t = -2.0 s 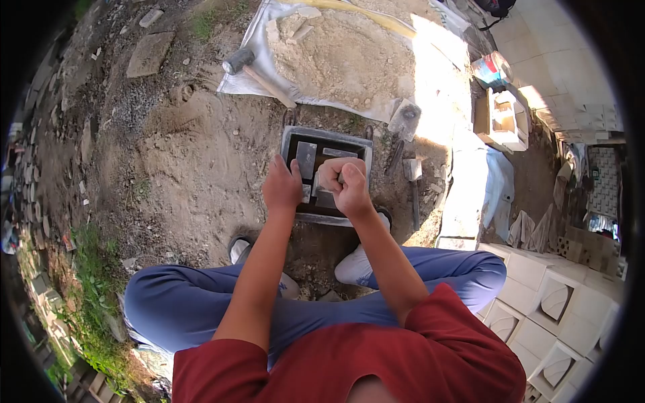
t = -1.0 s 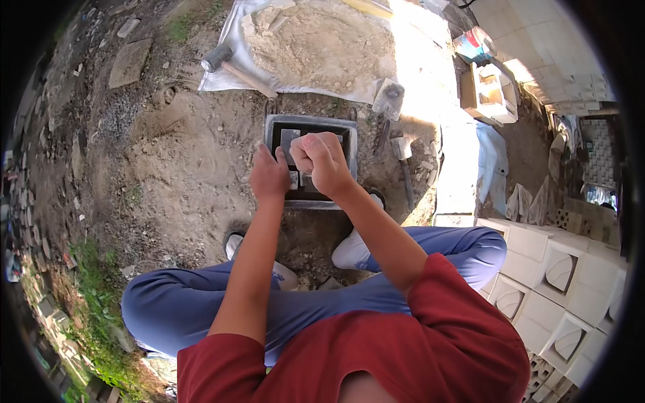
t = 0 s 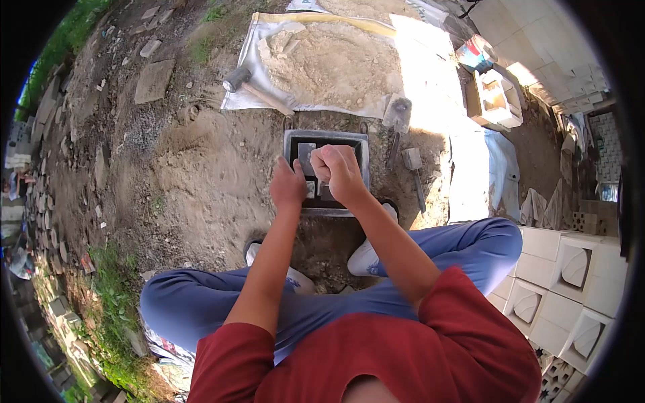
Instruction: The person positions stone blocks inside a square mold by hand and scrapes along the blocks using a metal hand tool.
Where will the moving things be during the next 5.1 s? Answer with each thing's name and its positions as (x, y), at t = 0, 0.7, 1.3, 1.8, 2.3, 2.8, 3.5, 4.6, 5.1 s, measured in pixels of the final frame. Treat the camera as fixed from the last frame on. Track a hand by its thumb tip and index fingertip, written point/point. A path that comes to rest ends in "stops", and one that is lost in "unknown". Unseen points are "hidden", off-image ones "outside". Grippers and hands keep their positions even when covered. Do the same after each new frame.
metal scraper tool: (322, 183) (315, 180) (367, 139) (366, 144) (394, 149) (325, 143) hidden (284, 162) (295, 160)
left hand: (297, 161)/(282, 159) (299, 163)/(286, 163) (294, 164)/(281, 161) (298, 181)/(287, 168) (311, 183)/(298, 182) (307, 215)/(293, 205) (253, 205)/(271, 198) (254, 203)/(273, 196) (254, 203)/(275, 194)
right hand: (324, 147)/(333, 175) (311, 148)/(323, 175) (355, 96)/(377, 137) (362, 94)/(384, 127) (403, 61)/(411, 118) (300, 74)/(329, 108) (255, 152)/(291, 140) (266, 141)/(289, 159) (264, 164)/(289, 171)

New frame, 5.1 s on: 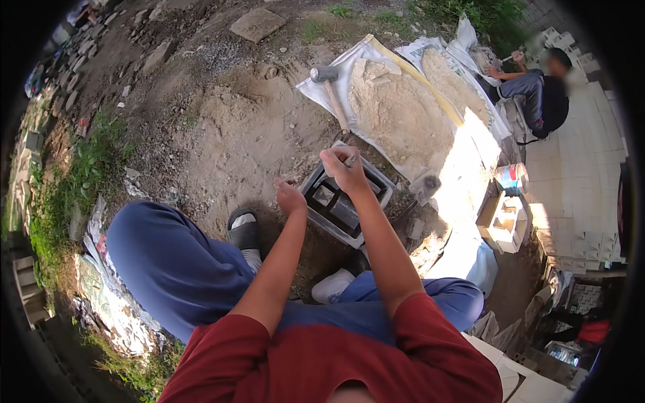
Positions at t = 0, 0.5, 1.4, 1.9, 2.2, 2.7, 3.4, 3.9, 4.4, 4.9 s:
metal scraper tool: (346, 164) (350, 169) (343, 171) (342, 173) (345, 170) (339, 174) (340, 170) (342, 164) (347, 153) (352, 151)
right hand: (322, 150)/(334, 169) (332, 151)/(338, 173) (320, 155)/(329, 174) (321, 157)/(325, 174) (320, 158)/(330, 175) (313, 161)/(321, 175) (311, 166)/(325, 178) (316, 154)/(324, 173) (321, 145)/(330, 162) (332, 135)/(342, 154)

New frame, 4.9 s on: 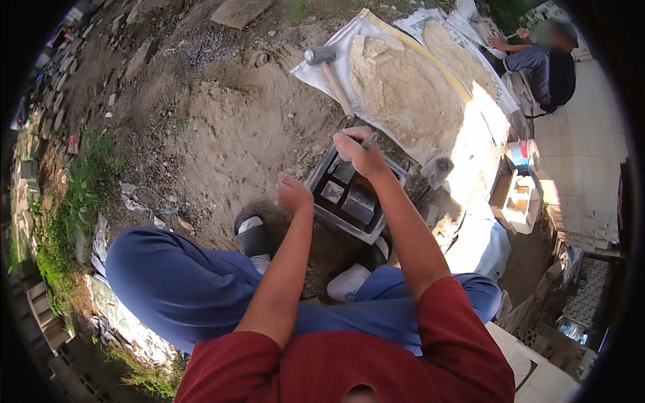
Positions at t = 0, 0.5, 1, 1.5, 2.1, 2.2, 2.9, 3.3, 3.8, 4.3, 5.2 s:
metal scraper tool: (363, 148) (355, 148) (349, 151) (344, 172) (355, 159) (359, 159) (446, 154) (444, 153) (398, 120) (363, 116) (378, 122)
left hand: (279, 174)/(291, 180) (287, 171)/(291, 179) (276, 175)/(295, 183) (275, 175)/(298, 181) (278, 174)/(298, 182) (278, 173)/(298, 182) (317, 171)/(310, 165) (343, 178)/(332, 177) (309, 158)/(306, 167) (310, 157)/(307, 178) (310, 158)/(308, 178)
right hand: (338, 131)/(351, 151) (340, 128)/(353, 146) (328, 141)/(345, 154) (323, 159)/(340, 170) (336, 146)/(350, 160) (337, 145)/(352, 159) (489, 121)/(468, 157) (460, 119)/(456, 152) (386, 101)/(398, 129) (342, 102)/(359, 123) (362, 105)/(372, 128)

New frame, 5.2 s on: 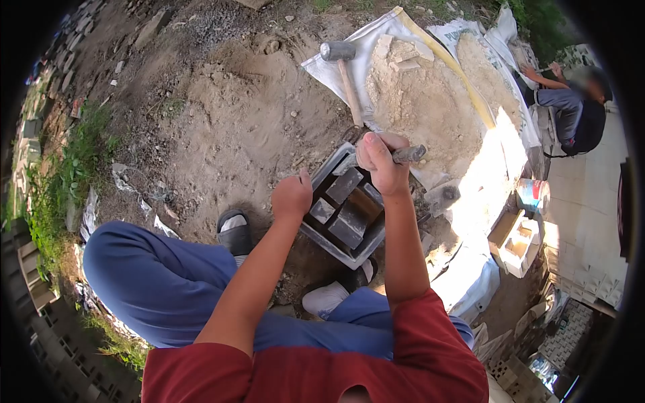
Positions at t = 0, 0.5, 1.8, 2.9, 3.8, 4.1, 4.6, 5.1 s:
metal scraper tool: (383, 158) (360, 167) (377, 164) (364, 168) (354, 193) (351, 181) (322, 224) (333, 230)
left hand: (304, 170)/(299, 190) (305, 171)/(300, 190) (303, 172)/(299, 189) (304, 172)/(299, 190) (275, 167)/(300, 183) (277, 172)/(302, 182) (264, 179)/(292, 184) (263, 180)/(290, 185)
right hand: (368, 134)/(374, 163) (335, 155)/(350, 171) (353, 147)/(362, 167) (342, 152)/(352, 169) (326, 182)/(333, 193) (321, 172)/(321, 184) (332, 202)/(332, 222) (338, 207)/(333, 228)

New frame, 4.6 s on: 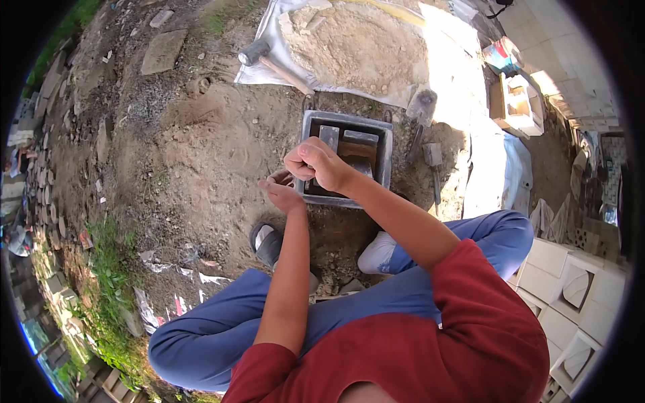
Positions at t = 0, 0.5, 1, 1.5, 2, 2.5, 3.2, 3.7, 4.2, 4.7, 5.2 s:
metal scraper tool: (306, 173) (311, 167) (316, 159) (325, 148) (328, 206) (305, 195) (329, 191) (324, 185) (330, 195) (329, 198) (336, 186)
right hand: (298, 148)/(318, 169) (296, 143)/(316, 170) (293, 147)/(314, 169) (388, 116)/(345, 150) (397, 206)/(367, 198) (332, 189)/(334, 198) (303, 185)/(312, 197) (302, 171)/(321, 188) (300, 184)/(317, 198) (307, 187)/(320, 199) (312, 177)/(329, 191)

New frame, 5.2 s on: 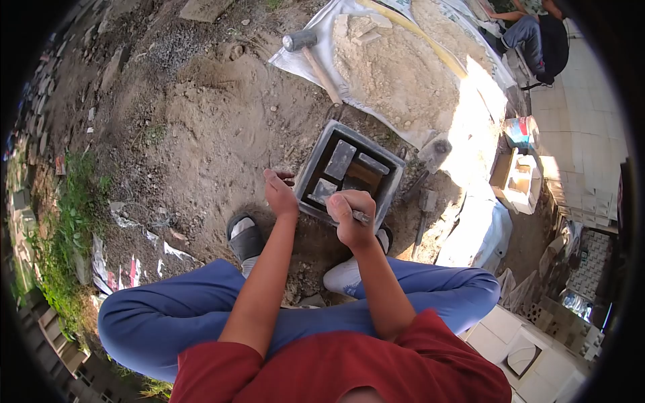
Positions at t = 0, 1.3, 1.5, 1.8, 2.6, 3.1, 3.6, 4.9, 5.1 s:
metal scraper tool: (351, 213) (343, 216) (343, 206) (342, 209) (355, 219) (367, 232) (378, 233) (401, 242) (413, 269)
left hand: (266, 169)/(289, 174) (266, 173)/(290, 177) (267, 170)/(289, 175) (267, 170)/(289, 177) (269, 169)/(290, 177) (270, 168)/(290, 177) (298, 171)/(293, 168) (320, 176)/(300, 157) (317, 165)/(304, 166)
right hand: (332, 196)/(341, 214) (328, 206)/(334, 219) (327, 193)/(333, 210) (327, 197)/(335, 212) (341, 209)/(345, 221) (350, 217)/(352, 230) (359, 223)/(361, 236) (390, 236)/(378, 237) (441, 289)/(415, 263)

